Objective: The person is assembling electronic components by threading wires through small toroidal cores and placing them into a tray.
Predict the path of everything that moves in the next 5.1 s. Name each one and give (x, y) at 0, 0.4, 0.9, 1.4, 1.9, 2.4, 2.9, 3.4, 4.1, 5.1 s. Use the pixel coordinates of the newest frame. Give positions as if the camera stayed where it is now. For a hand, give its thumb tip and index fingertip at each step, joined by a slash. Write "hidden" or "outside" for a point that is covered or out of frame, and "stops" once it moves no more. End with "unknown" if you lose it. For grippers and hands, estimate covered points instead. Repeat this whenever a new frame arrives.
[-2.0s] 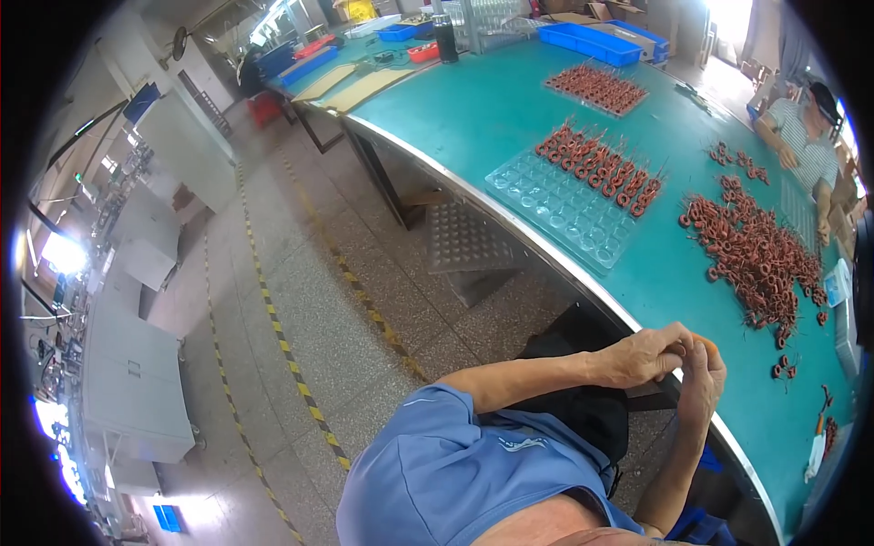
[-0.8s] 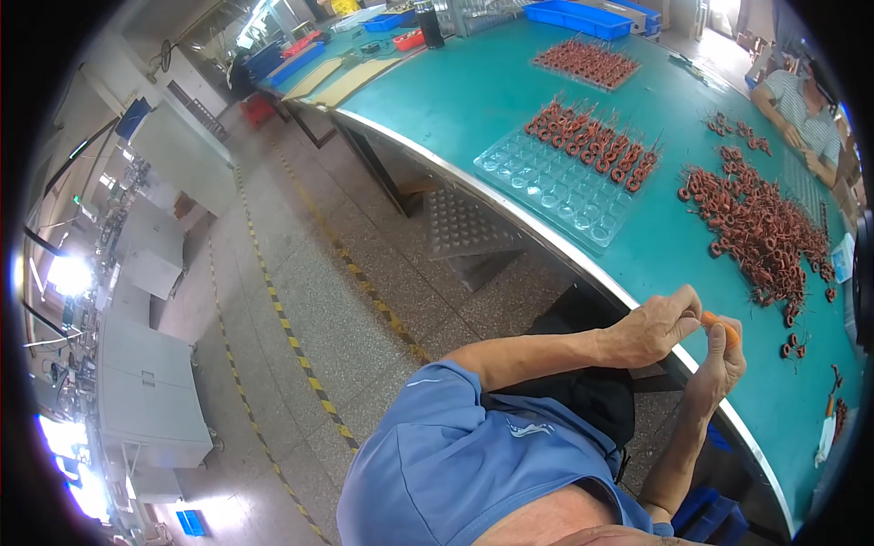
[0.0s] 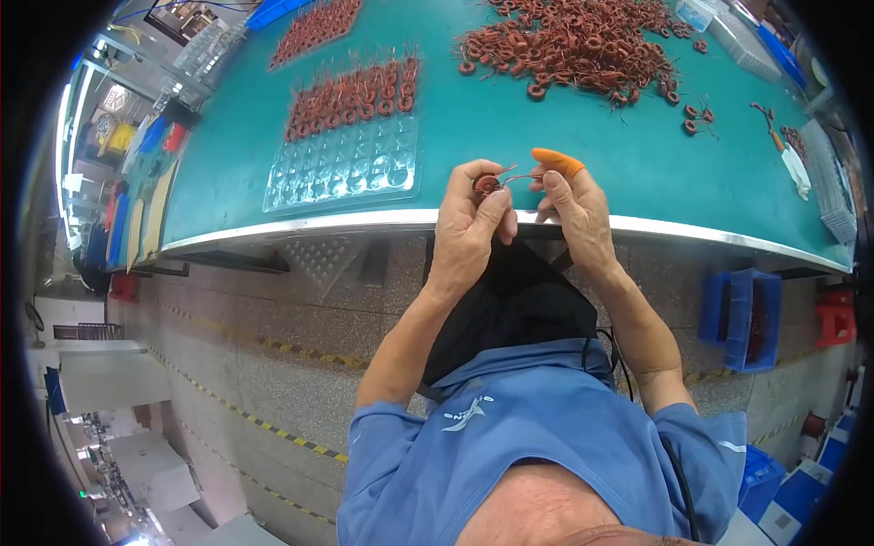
copper-wound toroidal coil: (486, 187) (488, 186) (501, 206) (514, 232) (516, 226) (522, 247) (517, 231) (527, 236) (535, 225) (523, 226)
left hand: (504, 189)/(500, 170) (505, 193)/(502, 173) (504, 199)/(512, 199) (525, 238)/(536, 208) (533, 231)/(533, 219) (534, 247)/(539, 242) (533, 233)/(522, 200) (535, 265)/(537, 222) (529, 232)/(534, 205) (527, 229)/(537, 212)
right hand: (553, 168)/(535, 156) (547, 185)/(528, 184) (555, 181)/(536, 185) (548, 211)/(542, 201) (549, 215)/(546, 203) (580, 210)/(556, 212) (554, 224)/(543, 226) (553, 217)/(544, 232) (554, 216)/(552, 214) (559, 245)/(560, 236)

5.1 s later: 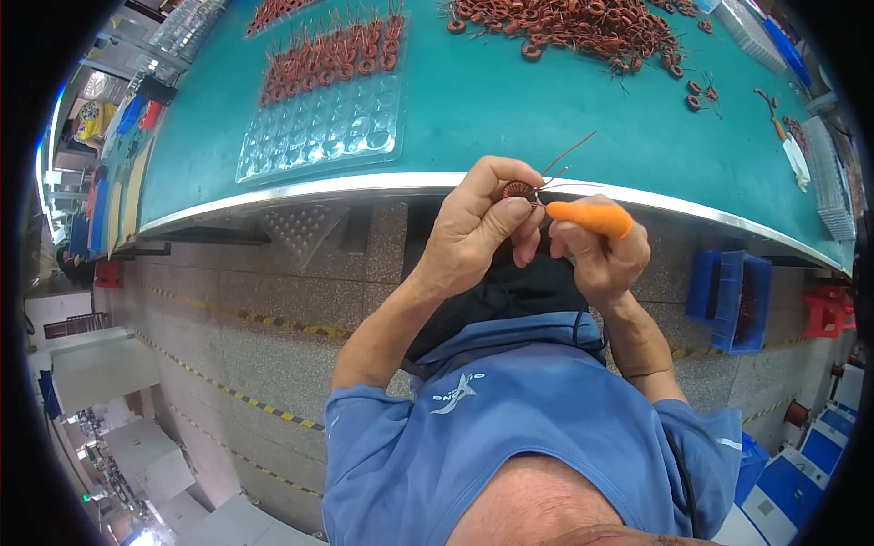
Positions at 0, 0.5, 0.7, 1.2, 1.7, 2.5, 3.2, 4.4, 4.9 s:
copper-wound toroidal coil: (518, 194) (511, 201) (533, 195) (525, 201) (504, 207) (267, 111) hidden (260, 117) (260, 117)
copper-wound toroidal coil: (692, 102) (692, 102) (692, 102) (692, 102) (692, 102) (689, 101) (686, 101) (567, 176) (553, 180)
left hand: (522, 197)/(534, 178) (523, 207)/(525, 175) (534, 190)/(544, 194) (525, 194)/(543, 196) (520, 204)/(516, 174) (271, 110)/(270, 105) (229, 125)/(223, 122) (576, 168)/(577, 167) (571, 189)/(567, 162)
right hand: (556, 216)/(558, 206) (559, 201)/(564, 164) (556, 201)/(555, 159) (572, 194)/(560, 193) (565, 181)/(556, 183) (678, 90)/(688, 78) (682, 101)/(698, 91) (593, 157)/(590, 145) (588, 169)/(593, 165)

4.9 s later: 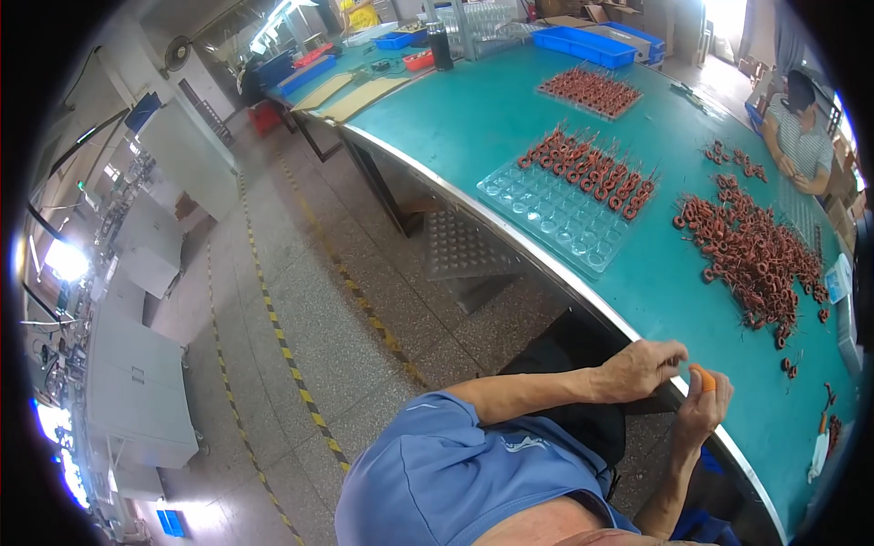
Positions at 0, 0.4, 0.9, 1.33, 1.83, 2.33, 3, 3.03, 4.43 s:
copper-wound toroidal coil: (675, 360) (670, 361) (666, 354) (665, 354) (664, 346) (663, 338) (664, 363) stops
left hand: (675, 375)/(684, 357) (676, 373)/(674, 369) (675, 364)/(671, 363) (671, 365)/(673, 363) (661, 348)/(667, 345) (658, 346)/(663, 336) (654, 372)/(661, 370) (655, 375)/(662, 372) (652, 375)/(655, 359)
right hand: (691, 370)/(695, 370) (704, 370)/(690, 375) (697, 370)/(688, 370) (697, 368)/(685, 367) (688, 358)/(686, 345) (698, 360)/(675, 358) (683, 371)/(683, 361) (685, 372)/(683, 361) (670, 368)/(664, 372)

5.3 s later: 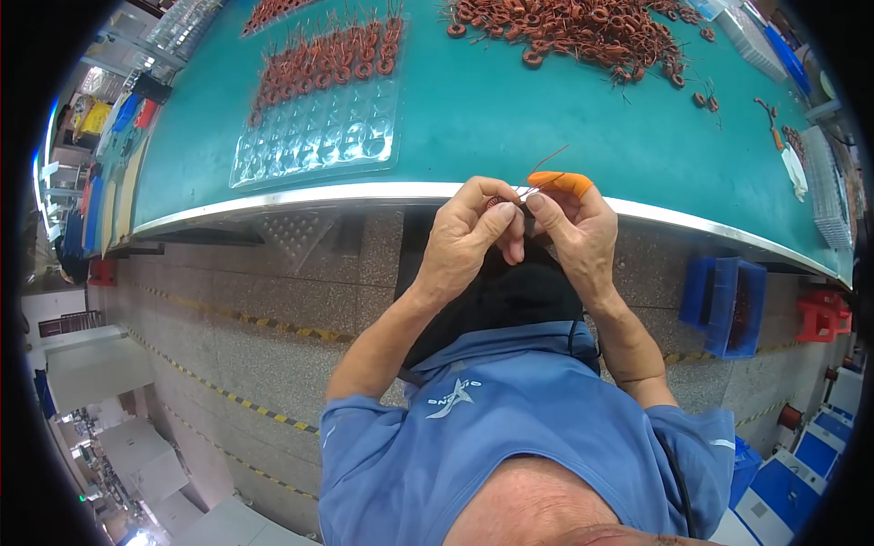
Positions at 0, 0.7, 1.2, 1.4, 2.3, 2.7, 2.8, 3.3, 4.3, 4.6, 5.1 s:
copper-wound toroidal coil: (500, 205) (499, 208) (384, 150) (280, 125) (265, 117) stops
copper-wound toroidal coil: (699, 100) (699, 100) (699, 100) (704, 103) (719, 117) (690, 106) (641, 112) (563, 153) (525, 186) (511, 199) (494, 177)
left hand: (508, 206)/(520, 198) (507, 206)/(511, 206) (390, 152)/(390, 147) (277, 123)/(276, 118) (314, 100)/(308, 94) (496, 121)/(489, 99) (565, 148)/(554, 112) (568, 172)/(560, 158) (496, 166)/(517, 175) (484, 184)/(503, 186) (512, 187)/(510, 155)
right hand: (535, 196)/(535, 182) (537, 205)/(545, 183) (623, 134)/(633, 107) (685, 104)/(694, 88) (731, 128)/(729, 115) (710, 103)/(706, 86) (672, 103)/(664, 82) (586, 130)/(578, 111) (556, 196)/(554, 187) (527, 201)/(536, 190) (569, 176)/(564, 156)

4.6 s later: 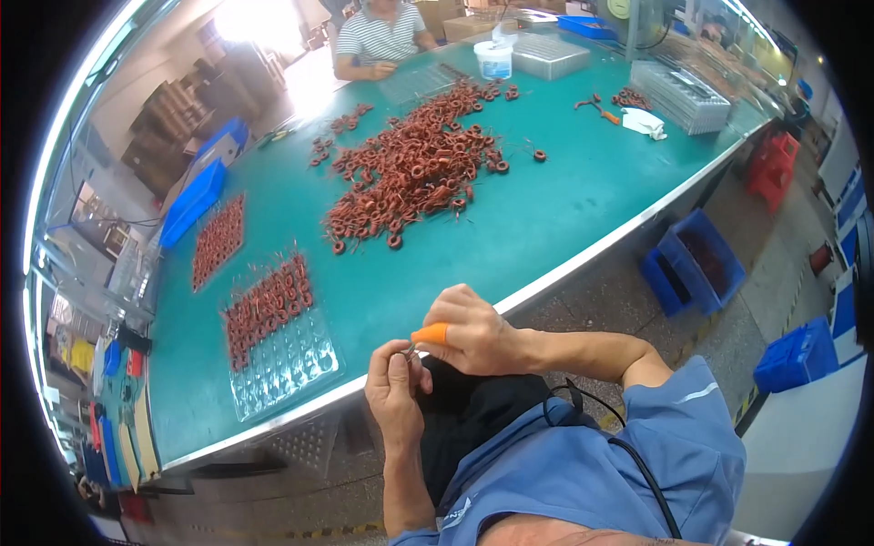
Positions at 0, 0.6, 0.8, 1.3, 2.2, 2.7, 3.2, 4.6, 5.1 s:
copper-wound toroidal coil: (407, 354) (385, 348) (400, 346) hidden hidden hidden hidden (376, 375) (413, 384)
left hand: (393, 352)/(407, 346) (412, 344)/(401, 323) (421, 342)/(413, 324) (422, 339)/(440, 344) (425, 346)/(438, 344) (437, 356)/(443, 354) (411, 373)/(415, 367) (396, 354)/(402, 350) (431, 378)/(434, 367)
right hand: (422, 348)/(421, 338) (443, 313)/(437, 300) (439, 321)/(433, 325) (437, 303)/(434, 304) (446, 305)/(449, 306) (443, 306)/(439, 310) (534, 370)/(348, 373) unknown

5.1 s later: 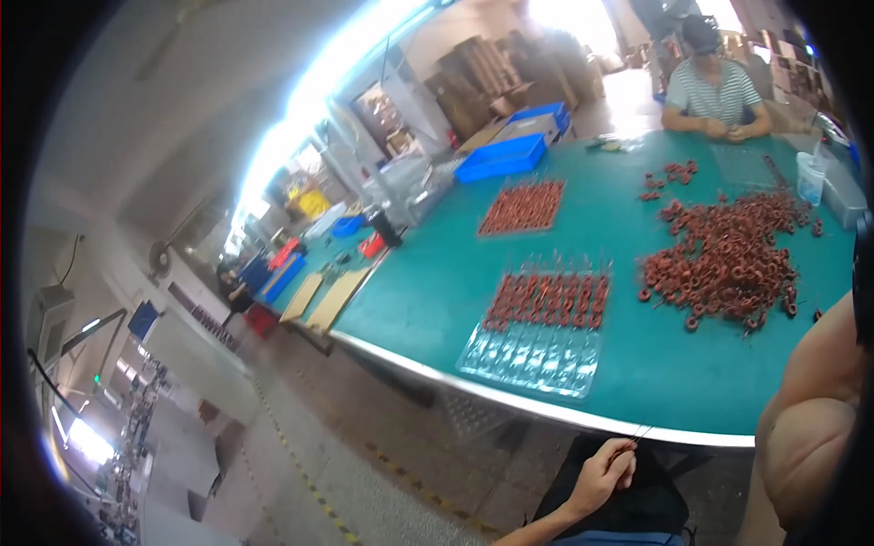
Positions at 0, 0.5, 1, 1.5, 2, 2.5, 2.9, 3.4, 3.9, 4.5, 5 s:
copper-wound toroidal coil: (623, 452) (623, 454) (623, 456) (600, 408) (604, 431) (607, 435) (613, 443) (612, 438) (614, 429) (617, 423) (619, 417)
left hand: (628, 453)/(635, 446) (626, 444)/(633, 439) (632, 453)/(639, 447) (606, 411)/(611, 398) (619, 432)/(610, 411) (614, 445)/(610, 417) (623, 453)/(618, 426) (622, 445)/(624, 426) (626, 437)/(622, 411) (617, 425)/(619, 404) (630, 426)/(631, 402)

